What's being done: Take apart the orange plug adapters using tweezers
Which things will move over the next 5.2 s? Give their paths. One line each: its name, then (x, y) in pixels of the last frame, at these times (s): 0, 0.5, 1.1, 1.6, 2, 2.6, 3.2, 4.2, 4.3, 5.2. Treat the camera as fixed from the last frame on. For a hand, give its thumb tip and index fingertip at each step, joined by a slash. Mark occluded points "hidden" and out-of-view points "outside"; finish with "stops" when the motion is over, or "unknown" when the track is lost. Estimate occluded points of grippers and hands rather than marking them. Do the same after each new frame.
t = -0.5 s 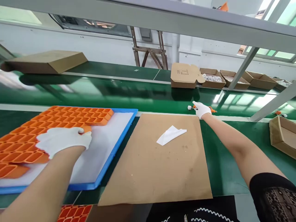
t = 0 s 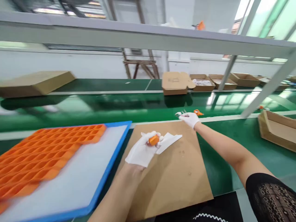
metal tweezers: (185, 112) (185, 150) (200, 146) (202, 145) (204, 144) (205, 146) (206, 146) hidden hidden (194, 165)
orange adapter shell: (154, 140) (187, 144) (181, 143) (177, 139) (177, 137) (177, 139) (182, 139) (183, 143) (183, 143) (185, 144)
orange plug with circuit board: (181, 115) (195, 146) (197, 136) (193, 135) (195, 134) (195, 134) (197, 133) (190, 138) (190, 139) (196, 143)
left hand: (157, 135)/(153, 139) (194, 145)/(185, 147) (187, 145)/(185, 138) (184, 146)/(178, 137) (177, 141)/(182, 134) (175, 134)/(179, 135) (179, 135)/(183, 135) (183, 142)/(186, 140) (184, 142)/(186, 141) (185, 144)/(187, 143)
right hand: (178, 118)/(179, 119) (182, 148)/(182, 147) (190, 147)/(188, 136) (192, 145)/(191, 135) (194, 143)/(194, 132) (193, 145)/(192, 136) (193, 146)/(192, 135) (190, 149)/(186, 146) (190, 150)/(184, 147) (192, 157)/(184, 145)

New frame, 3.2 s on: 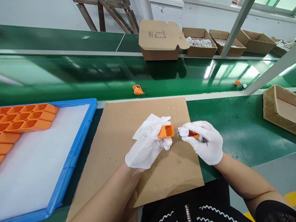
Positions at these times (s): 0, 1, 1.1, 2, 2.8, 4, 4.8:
metal tweezers: (204, 141) hidden hidden (186, 157) (199, 129) (191, 158) (200, 108)
orange adapter shell: (166, 131) (167, 139) (167, 139) (172, 138) (180, 142) (178, 144) (177, 114)
orange plug with circuit board: hidden hidden hidden (187, 136) hidden (181, 155) (184, 119)
left hand: (164, 122)/(172, 120) (170, 134)/(176, 127) (171, 134)/(176, 128) (174, 134)/(177, 130) (179, 137)/(181, 132) (179, 145)/(182, 133) (171, 140)/(171, 122)
right hand: (185, 137)/(183, 125) (181, 140)/(174, 138) (180, 141)/(173, 139) (184, 146)/(173, 133) (178, 141)/(180, 132) (175, 142)/(177, 142) (183, 108)/(186, 112)

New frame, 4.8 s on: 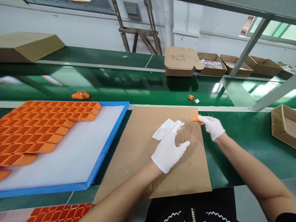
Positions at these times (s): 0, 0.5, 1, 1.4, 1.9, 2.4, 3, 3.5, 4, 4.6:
metal tweezers: (210, 117) hidden hidden hidden (206, 136) (204, 142) (203, 146) (206, 142) (213, 138) (198, 141)
orange adapter shell: (197, 118) (207, 99) (199, 99) stops
orange plug with circuit board: (202, 122) (202, 110) (203, 97) stops
orange adapter shell: hidden hidden (92, 110) (176, 136) (180, 139) (184, 149) (182, 151) (179, 149) (179, 135) (180, 131)
orange plug with circuit board: (192, 98) (192, 98) (176, 98) (187, 119) (190, 128) (199, 141) (198, 144) (198, 141) (202, 135) (194, 140)
right hand: (197, 116)/(198, 120) (205, 94)/(212, 98) (176, 100)/(178, 101) (187, 128)/(189, 126) (191, 143)/(192, 129) (187, 147)/(190, 134) (187, 153)/(185, 136) (191, 147)/(188, 137) (197, 141)/(197, 131) (194, 143)/(189, 141)

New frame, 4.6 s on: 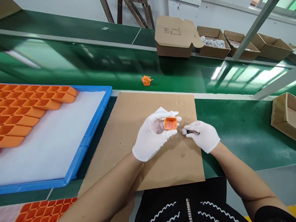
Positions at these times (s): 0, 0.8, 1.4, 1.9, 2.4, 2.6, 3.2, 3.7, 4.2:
metal tweezers: (193, 132) (214, 137) (215, 150) (212, 155) (207, 145) (206, 141) hidden hidden (194, 161)
orange adapter shell: (170, 123) (173, 127) (179, 134) (179, 135) (181, 133) (182, 136) (182, 137) (183, 139) (181, 143)
orange plug with circuit board: (189, 131) (196, 128) (193, 134) (195, 131) (188, 134) (196, 137) (193, 137) (194, 137) (187, 141)
left hand: (180, 131)/(176, 119) (173, 120)/(181, 114) (177, 128)/(185, 126) (178, 133)/(185, 129) (182, 129)/(187, 127) (183, 129)/(189, 129) (182, 134)/(189, 131) (187, 137)/(189, 134) (188, 144)/(186, 135)
right hand: (188, 134)/(183, 133) (194, 135)/(201, 128) (198, 138)/(194, 127) (193, 143)/(186, 135) (191, 138)/(182, 134) (188, 141)/(188, 137) (186, 141)/(182, 128) (183, 142)/(182, 136) (179, 152)/(180, 149)

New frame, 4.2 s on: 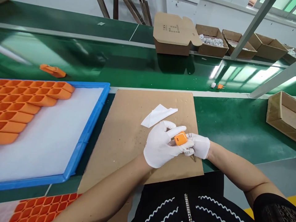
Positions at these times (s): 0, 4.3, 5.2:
orange adapter shell: (181, 139) (165, 79) (165, 79)
orange plug with circuit board: (186, 137) (168, 81) (168, 81)
orange plug with circuit board: (220, 86) hidden (198, 124)
left hand: (187, 140)/(185, 130) (190, 130)/(185, 131) (177, 126)/(181, 112)

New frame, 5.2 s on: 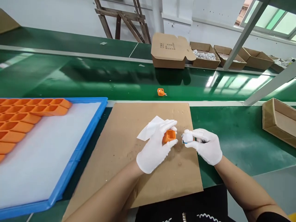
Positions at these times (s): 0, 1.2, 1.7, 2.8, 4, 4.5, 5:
metal tweezers: hidden (202, 146) (204, 146) hidden hidden hidden (192, 172)
orange adapter shell: (169, 136) (175, 137) (176, 139) (180, 145) (182, 153) (184, 156) (182, 157)
orange plug with circuit board: (192, 138) (191, 141) (194, 141) (195, 145) (190, 155) (190, 153) (188, 155)
left hand: (174, 139)/(177, 124) (176, 146)/(176, 136) (176, 145)/(177, 132) (179, 150)/(181, 138) (184, 155)/(192, 147) (189, 162)/(190, 141) (190, 162)/(192, 145)
right hand: (184, 143)/(185, 134) (185, 145)/(187, 133) (187, 144)/(190, 132) (191, 144)/(183, 140) (185, 152)/(186, 159) unknown

